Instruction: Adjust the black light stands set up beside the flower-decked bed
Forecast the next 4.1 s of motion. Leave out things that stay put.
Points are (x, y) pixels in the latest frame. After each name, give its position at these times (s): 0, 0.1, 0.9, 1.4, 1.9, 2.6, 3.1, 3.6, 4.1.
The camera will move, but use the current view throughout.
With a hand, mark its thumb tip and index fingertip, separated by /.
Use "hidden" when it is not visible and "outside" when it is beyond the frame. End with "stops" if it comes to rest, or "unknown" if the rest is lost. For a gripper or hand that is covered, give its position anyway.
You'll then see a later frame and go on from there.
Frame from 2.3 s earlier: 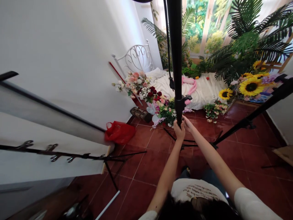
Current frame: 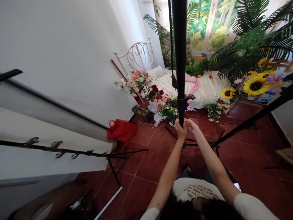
black light stand with red-striped studio light: (265, 111) (265, 111) (265, 111) (265, 111) (265, 111) outside stops
left hand: (184, 123)/(181, 120) (184, 122)/(181, 120) (184, 123)/(182, 120) (183, 129)/(179, 124) (223, 127)/(221, 125) (265, 108)/(263, 114) (265, 109)/(261, 115) stops
right hand: (183, 119)/(186, 120) (183, 120)/(185, 119) (184, 120)/(185, 120) (204, 123)/(206, 122) (245, 128)/(248, 127) (256, 129)/(257, 127) (256, 123)/(262, 129) unknown

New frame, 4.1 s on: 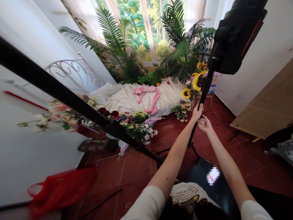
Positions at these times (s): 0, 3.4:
black light stand with red-striped studio light: (208, 82) (202, 102)
left hand: (202, 103)/(202, 108) (195, 106)/(202, 111)
right hand: (201, 116)/(205, 120) (201, 121)/(201, 115)

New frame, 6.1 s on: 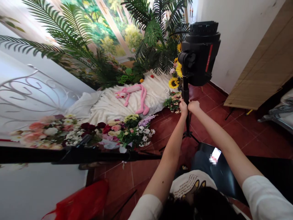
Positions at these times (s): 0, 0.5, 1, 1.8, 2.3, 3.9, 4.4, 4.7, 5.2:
black light stand with round reflector lamp: (71, 155) (71, 155) (71, 155) (71, 155) (71, 155) (67, 154) (79, 148) (70, 153) (48, 168)
black light stand with red-striped studio light: hidden (186, 92) (186, 93) (188, 95) (180, 98) stops

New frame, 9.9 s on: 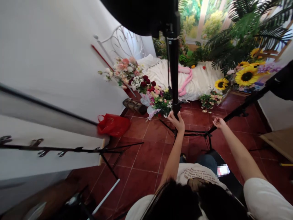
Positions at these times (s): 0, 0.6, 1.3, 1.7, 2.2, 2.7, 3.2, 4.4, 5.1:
black light stand with red-striped studio light: (252, 100) (252, 100) (256, 97) (257, 96) (256, 96) (257, 95) (262, 91) (274, 81) (274, 82)
left hand: (177, 113)/(174, 111) (219, 117)/(215, 114) unknown
right hand: (217, 119)/(217, 119) (245, 115)/(244, 117) (245, 113)/(247, 112) (245, 113)/(248, 112) (243, 117)/(242, 115) (243, 95)/(248, 94) (245, 92)/(248, 95) (242, 114)/(248, 112) (244, 114)/(247, 115)

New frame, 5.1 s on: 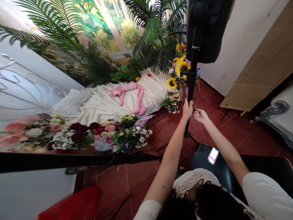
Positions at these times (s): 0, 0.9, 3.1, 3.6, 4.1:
black light stand with round reflector lamp: (78, 161) (78, 161) (78, 161) (85, 134) (89, 133)
left hand: (191, 100)/(192, 101) (192, 100)/(192, 101) (118, 165)/(117, 159) (124, 160)/(127, 151) (124, 161)/(127, 152)
right hand: (194, 109)/(196, 109) (193, 109)/(197, 113) (169, 120)/(171, 128) (129, 147)/(134, 151) (131, 147)/(132, 150)

